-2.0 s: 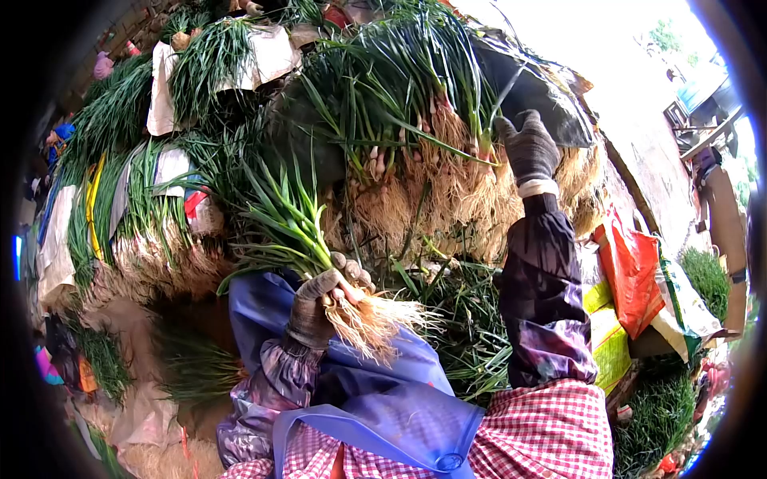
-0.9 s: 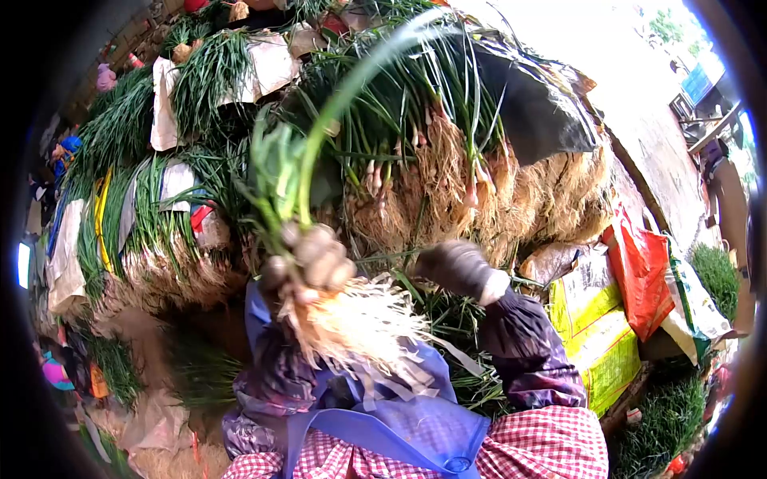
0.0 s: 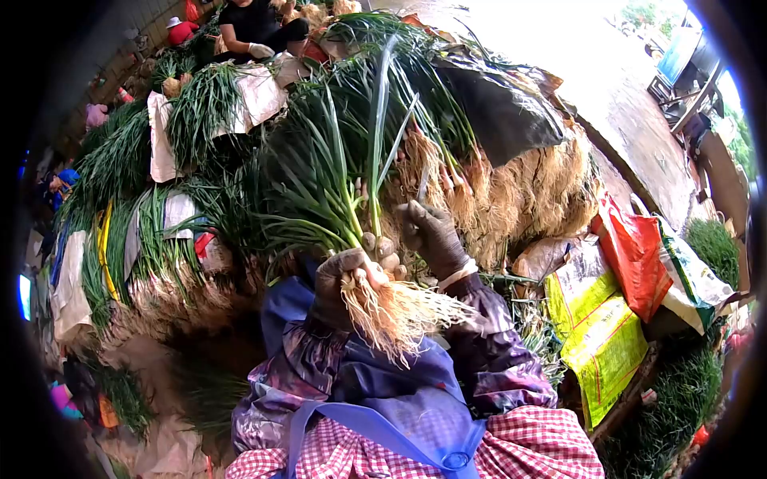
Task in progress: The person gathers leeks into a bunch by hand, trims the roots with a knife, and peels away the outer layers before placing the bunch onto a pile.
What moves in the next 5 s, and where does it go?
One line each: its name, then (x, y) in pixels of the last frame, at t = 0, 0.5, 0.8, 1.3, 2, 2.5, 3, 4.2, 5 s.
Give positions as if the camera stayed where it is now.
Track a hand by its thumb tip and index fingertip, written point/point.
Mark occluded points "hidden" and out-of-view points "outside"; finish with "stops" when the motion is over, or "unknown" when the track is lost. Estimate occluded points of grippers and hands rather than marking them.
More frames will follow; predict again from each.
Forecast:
bunch of green leeks with pale roots: (354, 237) (294, 235) (333, 224) (346, 223) (325, 231) (312, 231) (329, 216) (327, 243) (311, 252)
left hand: (352, 254)/(372, 241) (283, 253)/(298, 222) (323, 236)/(349, 206) (348, 234)/(362, 240) (326, 241)/(340, 230) (305, 245)/(320, 219) (332, 221)/(344, 209) (340, 246)/(347, 239) (313, 260)/(335, 237)
right hand: (413, 204)/(402, 210) (423, 293)/(423, 289) (450, 189)/(466, 181) (405, 220)/(414, 197) (407, 203)/(408, 203) (405, 135)/(417, 132) (373, 239)/(371, 228) (368, 231)/(371, 230) (387, 211)/(382, 214)

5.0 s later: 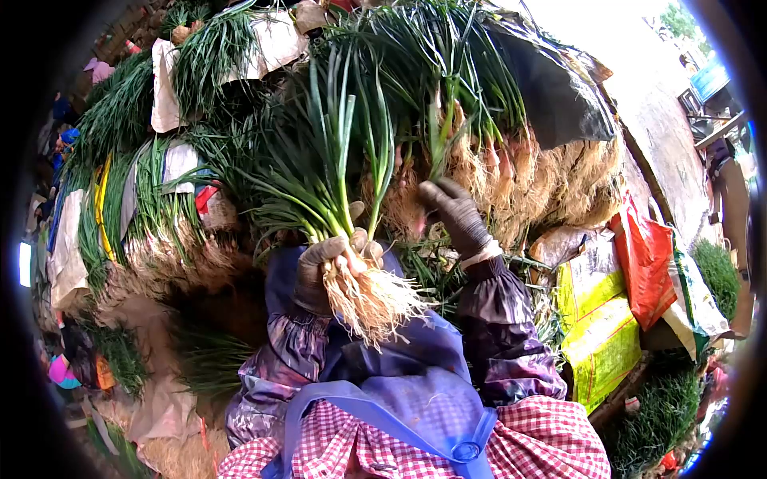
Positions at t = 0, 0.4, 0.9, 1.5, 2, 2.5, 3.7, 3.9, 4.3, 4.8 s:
bunch of green leeks with pale roots: (336, 228) (342, 230) (347, 230) (320, 227) (321, 210) (354, 218) (343, 227) (347, 229) (356, 233) (340, 224)
left hand: (339, 240)/(365, 210) (350, 242)/(368, 217) (354, 249)/(366, 249) (318, 240)/(335, 220) (325, 224)/(339, 195) (367, 230)/(381, 236) (331, 234)/(360, 243) (342, 237)/(372, 239) (362, 247)/(378, 248) (326, 242)/(346, 265)
right hand: (426, 184)/(418, 185) (402, 186)/(403, 190) (387, 203)/(391, 206) (465, 317)/(472, 301) (414, 161)/(415, 165) (383, 207)/(397, 204) (379, 198)/(376, 204) (409, 195)/(411, 199) (393, 200)/(395, 201) (457, 118)/(474, 115)

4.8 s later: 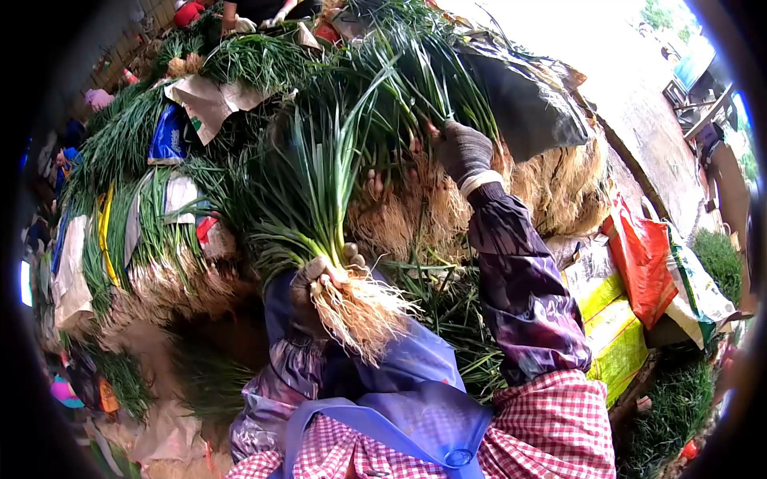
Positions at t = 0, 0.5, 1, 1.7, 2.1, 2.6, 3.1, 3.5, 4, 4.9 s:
bunch of green leeks with pale roots: (324, 245) (335, 247) (339, 252) (312, 262) (311, 241) (327, 251) (312, 252) (323, 242) (328, 252) (308, 251)
left hand: (312, 262)/(330, 282) (332, 258)/(348, 265) (336, 263)/(354, 265) (299, 272)/(328, 228) (303, 257)/(329, 244) (328, 259)/(343, 271) (299, 262)/(328, 241) (316, 249)/(340, 245) (330, 265)/(350, 273) (299, 263)/(325, 253)
right hand: (430, 142)/(445, 138) (386, 246)/(389, 252) (374, 230)/(369, 239) (418, 214)/(423, 207) (388, 188)/(389, 188) (360, 243)/(366, 230) (410, 194)/(418, 179) (365, 254)/(375, 253) (365, 227)/(369, 225) (381, 199)/(386, 204)

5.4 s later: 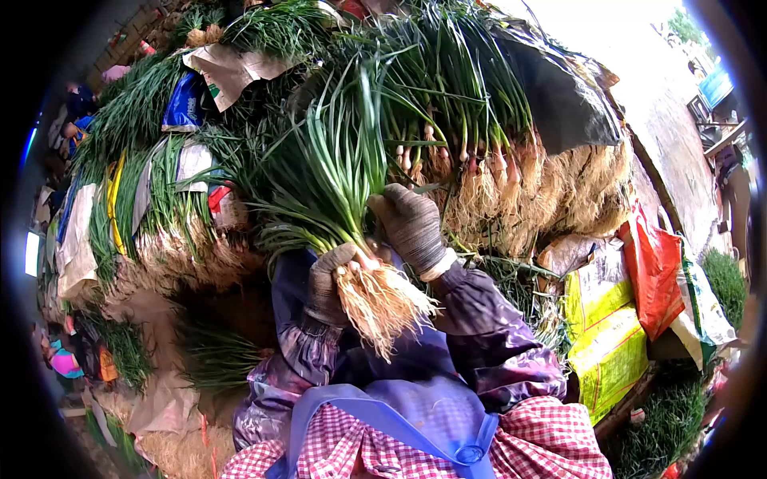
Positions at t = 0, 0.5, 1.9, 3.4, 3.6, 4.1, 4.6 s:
bunch of green leeks with pale roots: (348, 234) (349, 234) (342, 224) (328, 246) (349, 240) (331, 240) (324, 225)
left hand: (341, 249)/(364, 251) (346, 237)/(373, 239) (338, 235)/(363, 234) (312, 258)/(348, 261) (335, 259)/(359, 267) (321, 250)/(350, 251) (308, 237)/(343, 227)
right hand: (374, 200)/(377, 199) (413, 190)/(408, 197) (396, 188)/(401, 187) (426, 200)/(424, 196) (376, 225)/(387, 211) (450, 205)/(449, 219) (411, 188)/(425, 194)

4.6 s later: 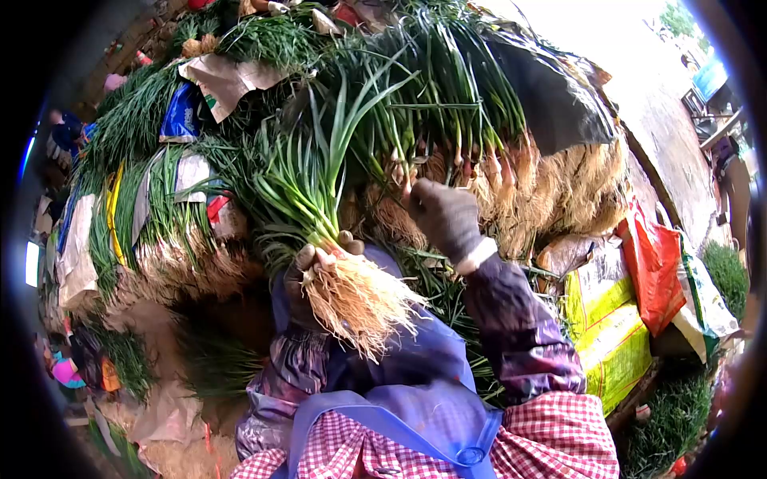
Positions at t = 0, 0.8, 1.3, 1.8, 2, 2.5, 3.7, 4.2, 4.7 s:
bunch of green leeks with pale roots: (321, 232) (325, 251) (327, 235) (347, 245) (316, 248) (347, 230) (336, 243) (346, 233) (359, 229)
left hand: (306, 245)/(339, 234) (304, 263)/(339, 264) (309, 247)/(346, 233) (337, 249)/(377, 241) (295, 259)/(333, 237) (331, 242)/(367, 236) (318, 252)/(353, 250) (333, 237)/(373, 235) (331, 237)/(373, 231)
right hand: (406, 194)/(420, 199) (394, 238)/(400, 235) (468, 183)/(473, 178) (429, 279)/(438, 279) (478, 315)/(477, 310) (456, 204)/(461, 202) (463, 210)/(457, 218) (433, 226)/(439, 227) (436, 220)/(436, 196)

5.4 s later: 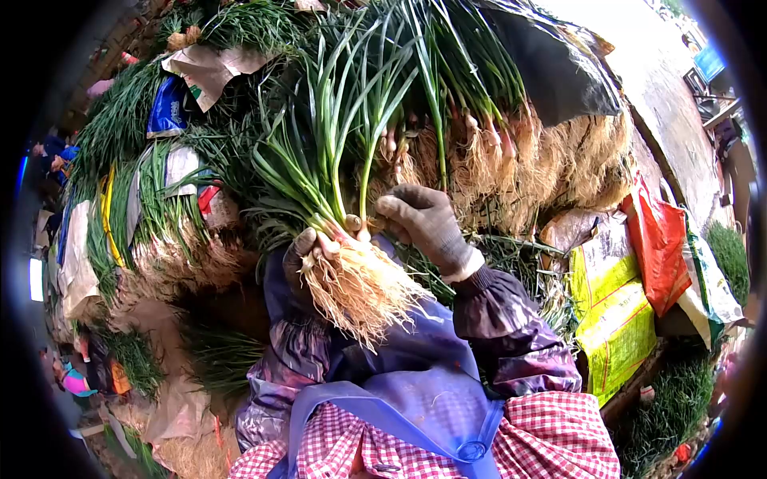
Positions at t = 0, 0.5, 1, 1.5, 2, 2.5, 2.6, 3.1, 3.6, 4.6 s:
bunch of green leeks with pale roots: (331, 219) (327, 224) (323, 221) (331, 229) (315, 251) (267, 271) (257, 276) (198, 346) (163, 427) (257, 365)
left hand: (302, 230)/(350, 221) (300, 234)/(340, 223) (287, 234)/(327, 216) (308, 235)/(354, 225) (281, 265)/(323, 251) (243, 292)/(281, 260) (233, 302)/(272, 265) (191, 374)/(206, 336) (162, 438)/(160, 421) (274, 359)/(285, 360)
right hand: (384, 198)/(380, 205) (370, 234)/(366, 215) (473, 256)/(481, 252) (404, 246)/(413, 248) (413, 280)/(412, 283) (325, 294)/(313, 255) (319, 318)/(306, 304) (277, 371)/(258, 349) (275, 270)/(282, 271) (257, 272)/(274, 270)

